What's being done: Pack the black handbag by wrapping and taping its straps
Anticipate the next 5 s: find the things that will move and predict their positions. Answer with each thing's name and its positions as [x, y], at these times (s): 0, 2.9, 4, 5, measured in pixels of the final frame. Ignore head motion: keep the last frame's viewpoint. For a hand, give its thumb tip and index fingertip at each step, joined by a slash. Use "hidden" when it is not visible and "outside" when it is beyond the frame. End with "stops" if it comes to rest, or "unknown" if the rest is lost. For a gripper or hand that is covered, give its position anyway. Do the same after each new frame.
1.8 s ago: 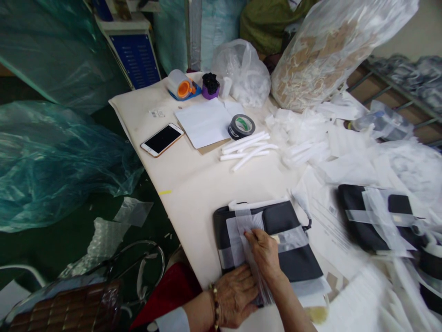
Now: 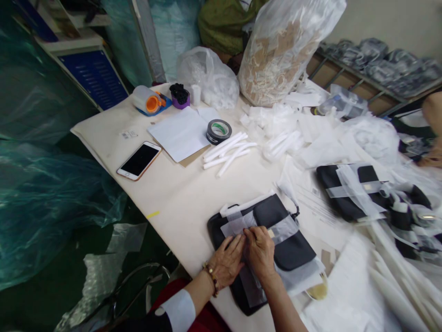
translucent wrapping strip: [249, 242] [255, 251] [247, 238] [247, 236]
right hand: [248, 228]/[246, 236] [301, 310]/[293, 306] [243, 228]/[242, 238] [247, 229]/[254, 233]

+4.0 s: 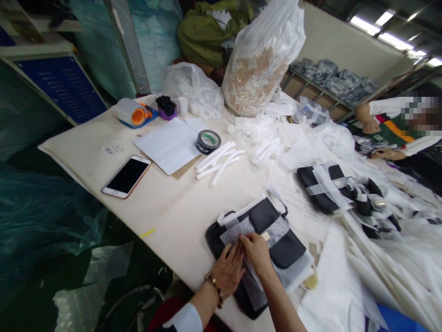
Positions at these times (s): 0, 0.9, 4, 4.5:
black handbag: [257, 253] [256, 252] [266, 259] [261, 255]
translucent wrapping strip: [246, 243] [245, 242] [259, 259] [245, 242]
right hand: [241, 234]/[241, 244] [244, 234]/[251, 237] [304, 315]/[293, 312] [240, 243]/[237, 249]

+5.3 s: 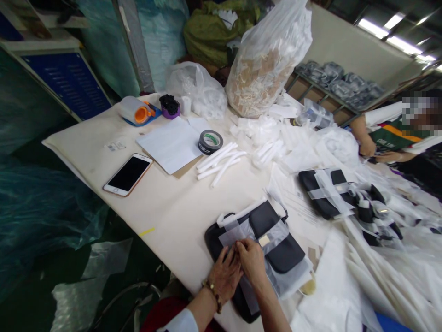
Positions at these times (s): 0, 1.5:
right hand: [238, 241]/[235, 249] [240, 242]/[248, 238]

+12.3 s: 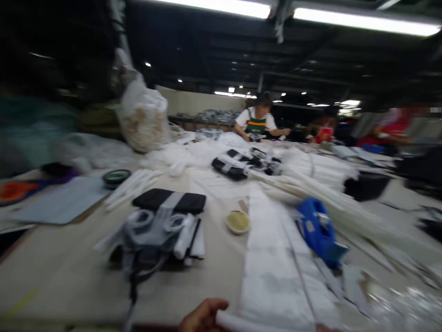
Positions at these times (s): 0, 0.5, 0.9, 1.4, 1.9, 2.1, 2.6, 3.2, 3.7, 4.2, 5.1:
black handbag: [163, 231] [163, 231] [165, 231] [164, 230] [168, 223] [169, 223] [170, 224] [162, 224] [165, 224] stops
white foam roll: hidden hidden hidden [154, 267] [147, 253] [143, 251] [140, 253] [142, 255] [142, 260] [142, 256] hidden

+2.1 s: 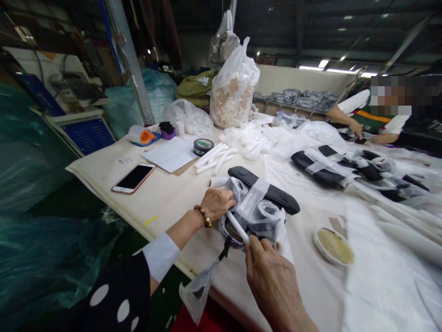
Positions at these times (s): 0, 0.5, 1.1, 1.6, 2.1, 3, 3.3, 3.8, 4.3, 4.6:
white foam roll: [240, 231] [235, 230] [239, 235] [237, 239] [234, 233] hidden hidden [244, 241] [251, 240] [250, 239]
left hand: [235, 201]/[229, 206] [238, 206]/[231, 212] [235, 249]/[241, 224] [233, 243]/[239, 231] [237, 209]/[228, 207] [242, 255]/[245, 223] [243, 256]/[246, 223] [242, 243]/[236, 242] [249, 249]/[242, 244] [248, 251]/[240, 246]
right hand: [254, 248]/[249, 251] [241, 233]/[240, 240] [246, 236]/[243, 242] [242, 243]/[243, 254] [237, 238]/[241, 246] [237, 231]/[233, 232] [243, 244]/[236, 234] [258, 246]/[247, 235] [268, 248]/[256, 236] [266, 249]/[255, 236]

